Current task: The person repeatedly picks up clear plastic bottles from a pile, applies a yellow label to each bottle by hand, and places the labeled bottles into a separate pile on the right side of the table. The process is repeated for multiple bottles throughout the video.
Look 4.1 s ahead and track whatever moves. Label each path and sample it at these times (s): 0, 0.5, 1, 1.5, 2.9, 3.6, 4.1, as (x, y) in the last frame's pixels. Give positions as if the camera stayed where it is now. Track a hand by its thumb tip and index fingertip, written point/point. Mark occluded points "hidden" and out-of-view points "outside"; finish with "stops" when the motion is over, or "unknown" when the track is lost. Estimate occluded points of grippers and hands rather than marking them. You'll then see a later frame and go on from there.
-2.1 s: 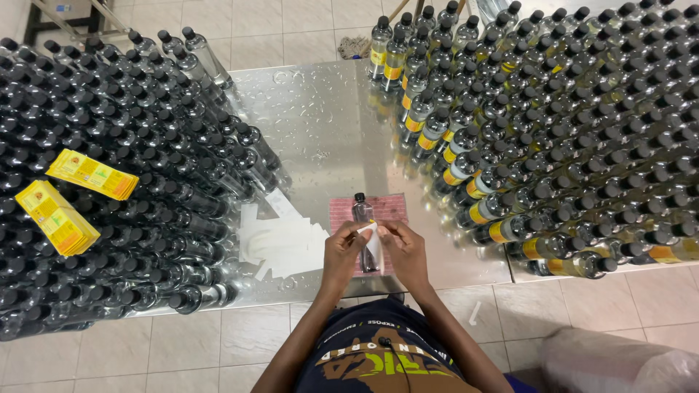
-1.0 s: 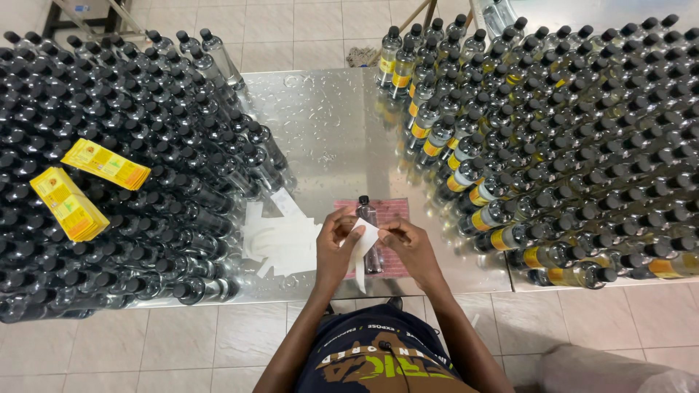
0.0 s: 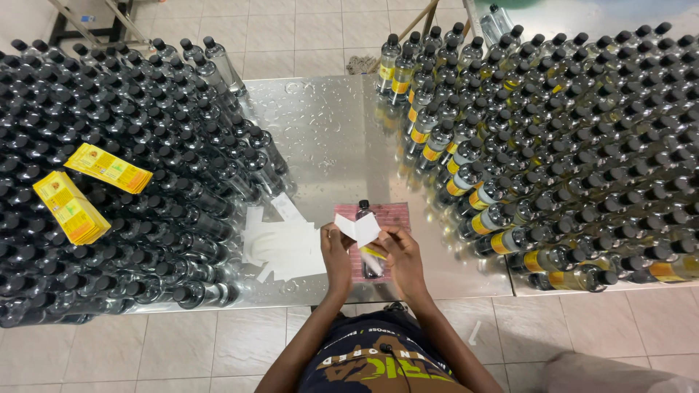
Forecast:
yellow label: (370, 236) (371, 223) (387, 215) (371, 229) (365, 231) (370, 215) (375, 216)
white label backing paper: (348, 228) (315, 231) hidden hidden hidden hidden hidden
left hand: (333, 230)/(341, 228) (293, 234)/(296, 230) (282, 249)/(284, 237) (335, 234)/(350, 239) (363, 231)/(363, 225) (359, 230)/(363, 224) (365, 228)/(368, 222)
right hand: (382, 235)/(377, 231) (405, 227)/(400, 223) (405, 219)/(397, 209) (393, 232)/(384, 224) (384, 246)/(370, 229) (385, 240)/(367, 226) (390, 239)/(372, 226)

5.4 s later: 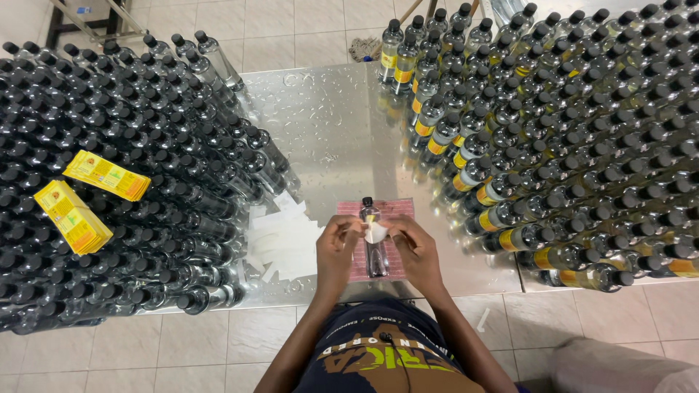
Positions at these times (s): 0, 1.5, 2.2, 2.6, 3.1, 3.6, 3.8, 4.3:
yellow label: (375, 228) (371, 209) (370, 235) (377, 246) (378, 238) stops
left hand: (357, 230)/(361, 222) (336, 230)/(364, 236) (359, 235)/(358, 238) (363, 243)/(363, 251) (365, 235)/(359, 239) stops
right hand: (397, 231)/(382, 221) (388, 218)/(374, 207) (406, 252)/(409, 230) (388, 244)/(392, 245) (389, 236)/(396, 233) stops

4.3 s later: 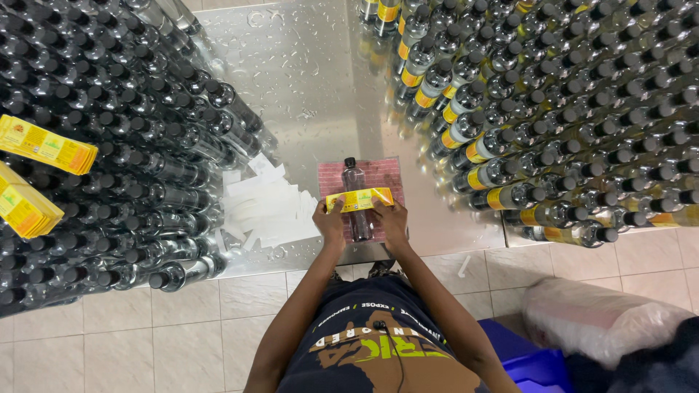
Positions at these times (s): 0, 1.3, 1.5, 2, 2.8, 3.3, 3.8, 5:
clear plastic bottle with black cap: (356, 200) (353, 201) (352, 201) (354, 201) (343, 236) (360, 234) (354, 207) (347, 202)
yellow label: (359, 200) (354, 201) (353, 200) (355, 199) (349, 240) (358, 244) hidden (346, 210)
left hand: (347, 198)/(340, 200) (345, 197)/(327, 194) (342, 199)/(324, 190) (340, 198)/(320, 189) (323, 176)/(333, 145) (353, 168)/(349, 144) (349, 158)/(345, 144) (347, 192)/(340, 170)
right hand: (371, 198)/(377, 194) (346, 222)/(381, 204) (347, 223)/(379, 204) (351, 222)/(377, 205) (374, 227)/(373, 190) (351, 213)/(379, 154) (345, 192)/(358, 160) (346, 250)/(352, 216)

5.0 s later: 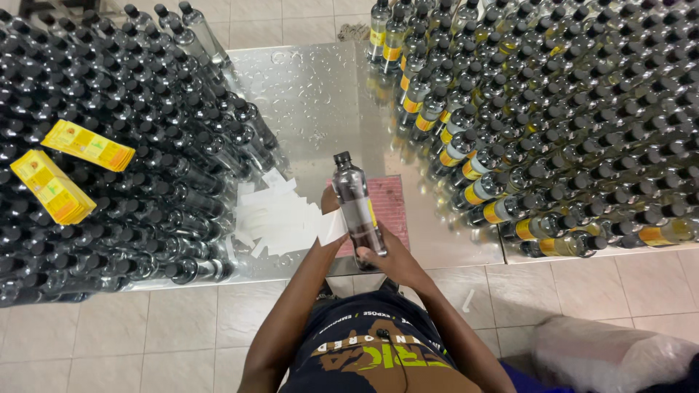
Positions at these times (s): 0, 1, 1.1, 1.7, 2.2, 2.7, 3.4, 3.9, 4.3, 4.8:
clear plastic bottle with black cap: (357, 207) (359, 188) (373, 188) (424, 155) (433, 133) stops
yellow label: (356, 214) (362, 196) (377, 198) (419, 164) (427, 142) stops
clear plastic bottle with black cap: hidden hidden (258, 157) (258, 157) (258, 157) (262, 149) (371, 216) (367, 208) stops
yellow label: hidden hidden hidden (91, 146) (91, 146) (91, 146) (209, 171) (351, 183) (372, 194) (379, 204)
white label backing paper: hidden hidden hidden hidden hidden hidden (204, 169) (351, 182) (373, 193) (379, 203)
left hand: (357, 200)/(351, 182) (321, 175)/(346, 173) (338, 175)/(359, 172) (320, 223)/(328, 216) (193, 249)/(211, 242) (129, 170)/(115, 154) (206, 176)/(199, 175) (324, 189)/(320, 180) (360, 196)/(356, 187) (363, 199)/(363, 192)
right hand: (356, 246)/(362, 221) (355, 231)/(379, 197) (366, 231)/(387, 199) (404, 169)/(434, 157) (347, 165)/(364, 148) (254, 161)/(267, 142) (355, 220)/(375, 220) (381, 193)/(385, 178) (364, 203)/(370, 182) (365, 207)/(370, 187)

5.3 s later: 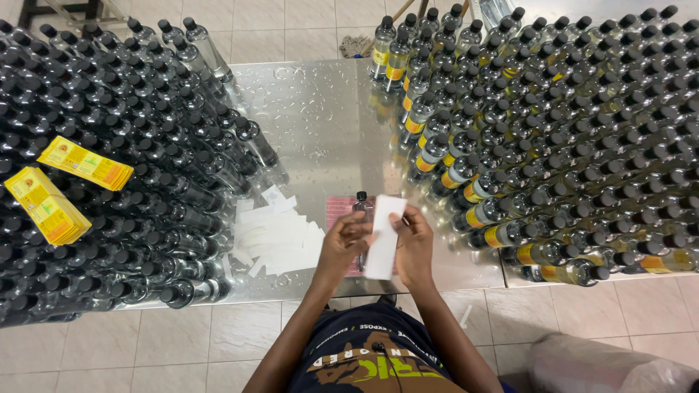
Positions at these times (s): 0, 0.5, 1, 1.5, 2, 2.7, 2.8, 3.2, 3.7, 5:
yellow label: (383, 237) (380, 223) (373, 234) (374, 233) (376, 241) (372, 229) (369, 229) (370, 232) (383, 229) (373, 229)
white label backing paper: (383, 237) (380, 224) (373, 234) (374, 233) (376, 241) (371, 229) (368, 229) (369, 232) (363, 228) (357, 237)
left hand: (372, 238)/(363, 215) (364, 235)/(358, 226) (359, 232)/(358, 224) (358, 229)/(360, 223) (366, 228)/(368, 217) (360, 228)/(361, 220) (359, 230)/(358, 223) (365, 233)/(365, 226) (349, 229)/(353, 221) (319, 233)/(333, 233)
right hand: (392, 219)/(393, 208) (362, 248)/(367, 217) (360, 244)/(367, 223) (363, 244)/(372, 218) (377, 231)/(378, 220) (365, 236)/(370, 215) (364, 238)/(365, 219) (373, 236)/(368, 223) (397, 233)/(395, 237) (385, 225)/(382, 221)

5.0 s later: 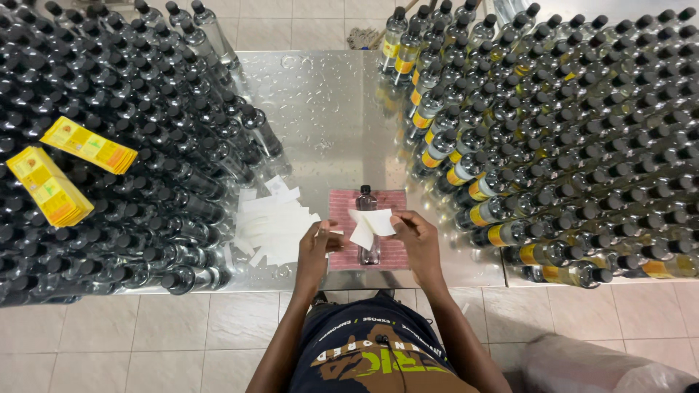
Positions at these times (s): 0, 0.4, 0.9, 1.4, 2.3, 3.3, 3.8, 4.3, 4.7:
yellow label: (379, 222) (380, 231) (369, 238) (379, 206) (368, 208) (368, 228) stops
white label backing paper: (363, 229) (377, 231) (348, 228) (269, 231) hidden hidden hidden hidden hidden
left hand: (325, 223)/(338, 224) (389, 245)/(383, 215) (341, 216)/(348, 215) (238, 226)/(240, 221) (354, 217)/(351, 210) (362, 230)/(362, 237) (357, 228)/(358, 234) stops
right hand: (391, 218)/(388, 214) (389, 225)/(387, 219) (377, 226)/(375, 221) (396, 201)/(392, 197) (382, 223)/(373, 215) (375, 231)/(380, 231) stops

